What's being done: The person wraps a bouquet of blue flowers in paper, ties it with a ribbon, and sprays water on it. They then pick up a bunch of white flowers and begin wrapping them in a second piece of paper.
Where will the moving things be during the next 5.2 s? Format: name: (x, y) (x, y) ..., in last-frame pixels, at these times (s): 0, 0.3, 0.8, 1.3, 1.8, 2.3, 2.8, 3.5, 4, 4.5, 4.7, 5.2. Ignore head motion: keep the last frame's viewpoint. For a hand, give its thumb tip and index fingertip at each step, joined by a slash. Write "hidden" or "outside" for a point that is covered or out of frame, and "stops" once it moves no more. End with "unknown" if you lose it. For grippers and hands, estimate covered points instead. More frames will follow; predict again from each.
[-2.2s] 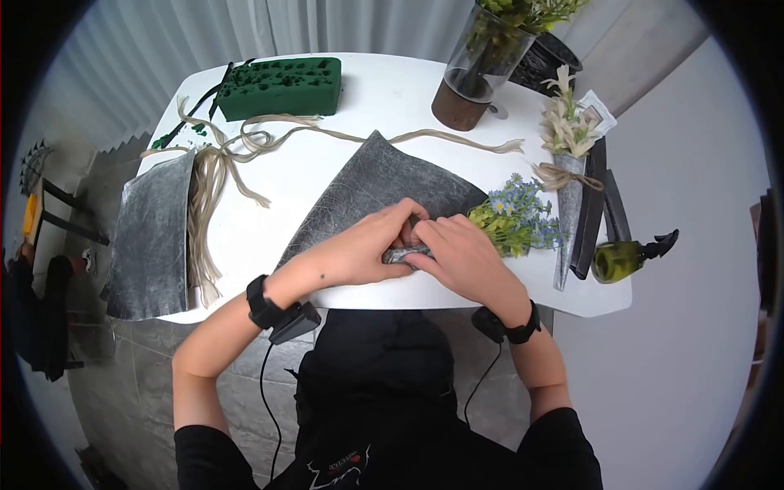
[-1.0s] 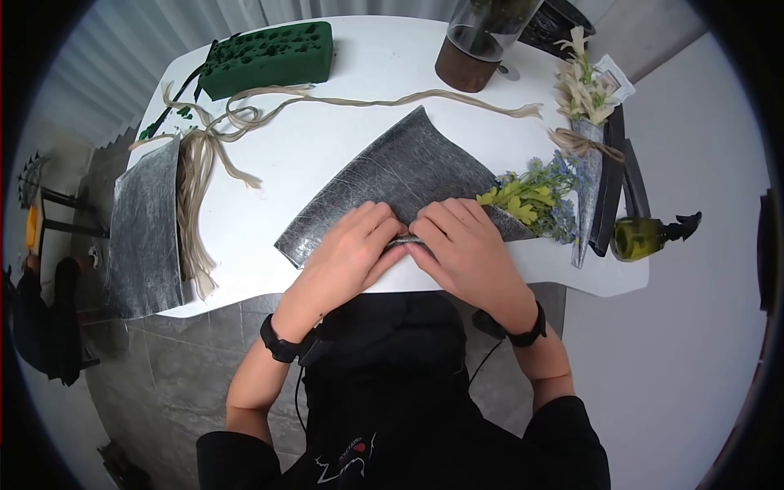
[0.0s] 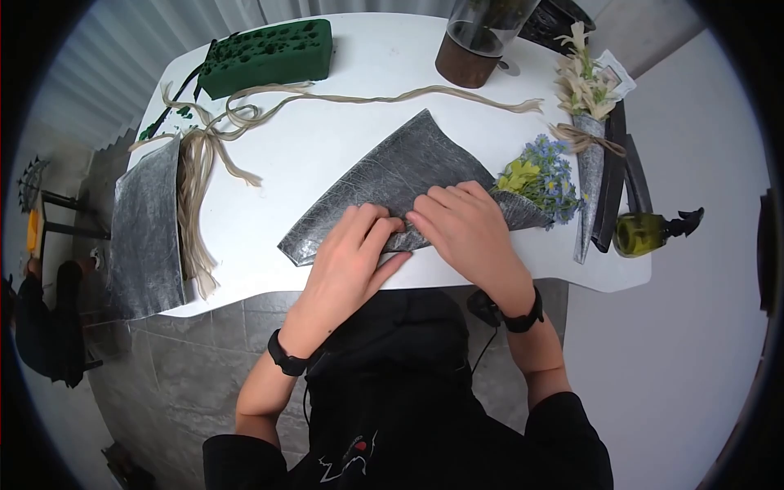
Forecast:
blue flower bouquet: (537, 180) (535, 174) (543, 179) (545, 173) (545, 175) (546, 173) (552, 173) (545, 172) (541, 174) (536, 157) (537, 157) (536, 147)
gray wrapping paper: (404, 184) (403, 183) (413, 189) (415, 191) (407, 201) (407, 203) (413, 199) (410, 214) (410, 218) (414, 207) (419, 206) (435, 192)
left hand: (405, 253)/(400, 227) (400, 246)/(394, 226) (399, 242)/(392, 231) (405, 230)/(391, 227) (402, 252)/(391, 233) (395, 246)/(392, 224) (395, 226)/(392, 211) (388, 220)/(388, 207) (393, 244)/(389, 225) (387, 211)/(382, 203) (397, 214)/(403, 201) (413, 222)/(410, 201)
right hand: (417, 216)/(428, 216) (419, 219)/(428, 210) (416, 241)/(425, 226) (412, 227)/(423, 213) (414, 220)/(424, 210) (418, 215)/(426, 205) (421, 220)/(428, 196) (418, 208)/(433, 200) (424, 207)/(439, 190) (433, 203)/(441, 192) (434, 203)/(440, 189) (478, 221)/(483, 211)

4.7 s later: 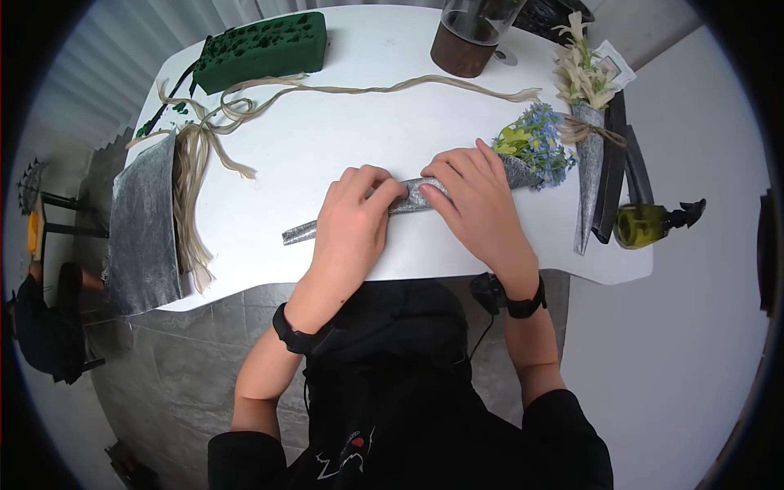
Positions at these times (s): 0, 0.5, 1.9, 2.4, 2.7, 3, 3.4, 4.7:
blue flower bouquet: (533, 143) (532, 134) (605, 108) (522, 56) (482, 12) outside (363, 19) (356, 40)
gray wrapping paper: (413, 195) (430, 180) (524, 232) (484, 213) (435, 179) (404, 145) (387, 152) (388, 159)
beige raffia ribbon: (382, 89) (382, 89) (382, 89) (392, 87) (399, 116) (377, 123) (350, 121) (342, 107)
left hand: (390, 203)/(397, 190) (408, 211)/(404, 190) (491, 278)/(496, 293) (385, 115)/(388, 90) (399, 153)/(400, 123) (382, 133)/(392, 121) (344, 102)/(347, 96) (346, 116)/(341, 109)
right hand: (428, 192)/(435, 177) (473, 209)/(478, 199) (527, 255)/(495, 231) (483, 242)/(465, 217) (441, 206)/(421, 174) (410, 138)/(399, 134) (384, 135)/(382, 140) (377, 135)/(408, 106)

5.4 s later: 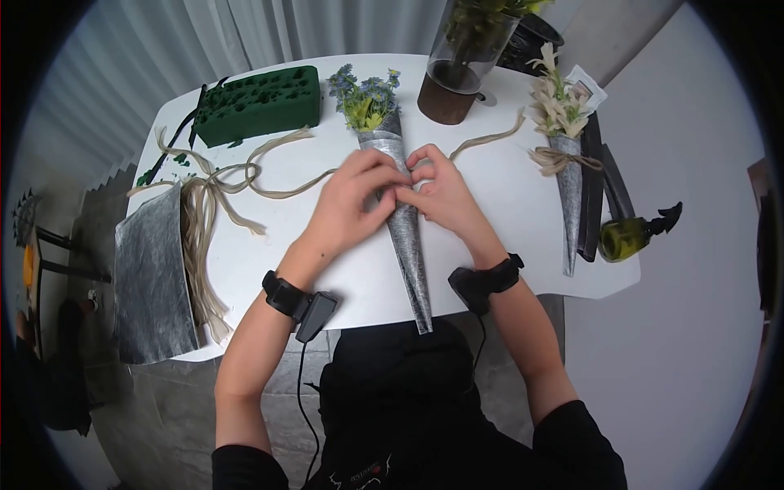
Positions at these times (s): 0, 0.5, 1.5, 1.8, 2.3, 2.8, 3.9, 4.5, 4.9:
blue flower bouquet: (365, 100) (365, 99) (362, 97) (359, 99) (361, 99) (357, 93) (380, 95) (384, 94) (390, 96)
beige raffia ribbon: (328, 174) (419, 168) (315, 174) (291, 182) (291, 189) (300, 182) (335, 178) (326, 168) (329, 158)
left hand: (391, 192)/(401, 183) (392, 194)/(402, 188) (393, 203)/(396, 187) (393, 200)/(392, 170) (396, 204)/(394, 173) (394, 200)/(398, 183) (420, 241)/(409, 202) (390, 227)/(406, 202) (319, 174)/(316, 166)
right hand: (393, 193)/(411, 171) (457, 155)/(460, 141) (340, 173)/(334, 150) (320, 196)/(308, 180) (289, 184)/(299, 167) (315, 157)/(310, 142) (355, 186)/(361, 180) (338, 158)/(342, 161) (339, 157)/(341, 158)

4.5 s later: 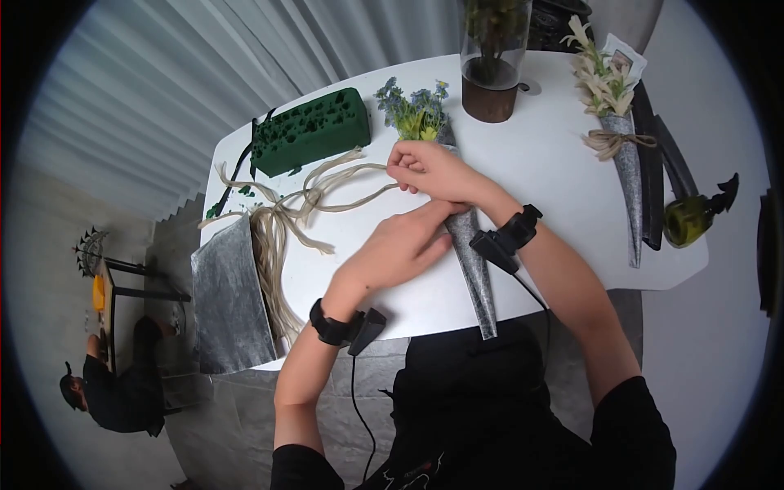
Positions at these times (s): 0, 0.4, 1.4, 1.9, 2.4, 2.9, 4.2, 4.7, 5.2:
beige raffia ribbon: (380, 187) (381, 178) (383, 166) (386, 169) (392, 177) (388, 175) (396, 175) (397, 173) (402, 174)
left hand: (446, 238)/(459, 211) (375, 193)/(371, 186) (385, 183)/(379, 171) (393, 187)/(386, 186) (397, 186)/(388, 180) (394, 183)/(388, 179) (394, 184)/(388, 175) (395, 182)/(390, 179) (400, 185)/(393, 180)
right hand: (390, 176)/(396, 177) (391, 174)/(394, 174) (393, 174)/(397, 174) (395, 176)/(394, 173) (408, 168)/(397, 162) (408, 181)/(397, 170) (408, 180)/(403, 168) (409, 171)/(403, 162) (410, 156)/(401, 155)

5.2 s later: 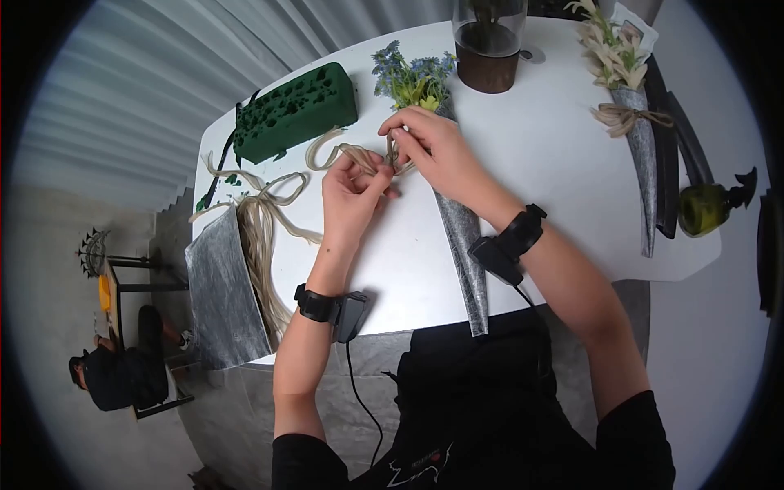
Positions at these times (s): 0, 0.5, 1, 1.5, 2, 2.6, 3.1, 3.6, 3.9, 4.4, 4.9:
beige raffia ribbon: (390, 154) (392, 162) (389, 156) (376, 149) (392, 151) (424, 155) (433, 151) (431, 148) (432, 147) (434, 148) (438, 148)
left hand: (389, 167)/(380, 161) (395, 177)/(389, 173) (387, 170)/(392, 167) (384, 167)/(396, 156) (365, 167)/(374, 144) (325, 150)/(333, 137) (300, 149)/(302, 136) (298, 154)/(295, 144) (335, 153)/(306, 140) (350, 160)/(333, 139) (390, 164)/(396, 141)
right hand: (397, 134)/(387, 133) (397, 124)/(392, 113) (400, 130)/(399, 116) (392, 138)/(395, 118) (397, 125)/(389, 120) (510, 85)/(499, 103) (536, 89)/(528, 101) (555, 83)/(547, 93) (543, 85)/(530, 84) (512, 105)/(512, 97) (499, 126)/(486, 123)

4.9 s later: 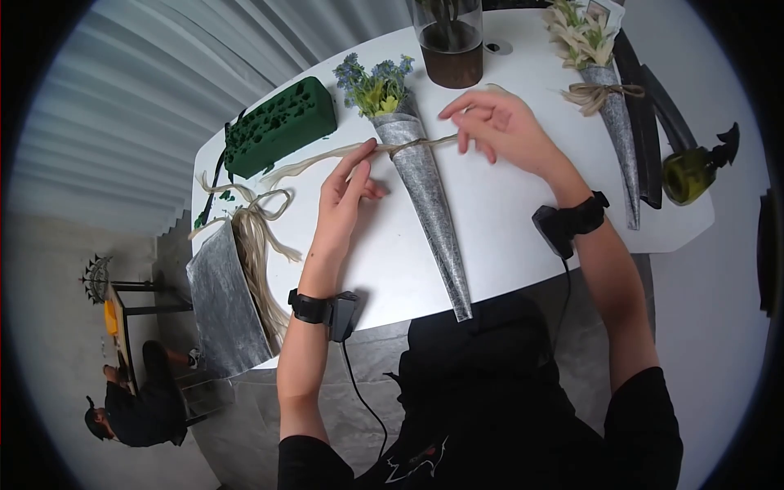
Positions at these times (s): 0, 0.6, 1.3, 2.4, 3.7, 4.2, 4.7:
beige raffia ribbon: (408, 145) (409, 145) (419, 158) (407, 167) (411, 160) (410, 167) (411, 170)
left hand: (365, 165)/(371, 144) (376, 171)/(366, 150) (363, 160)/(392, 166) (409, 189)/(414, 184) (414, 190)/(410, 180) (418, 182)/(415, 173) (414, 180)/(414, 179)
right hand: (461, 116)/(449, 115) (437, 143)/(421, 128) (443, 130)/(431, 130) (423, 172)/(416, 167) (424, 170)/(419, 163) stops

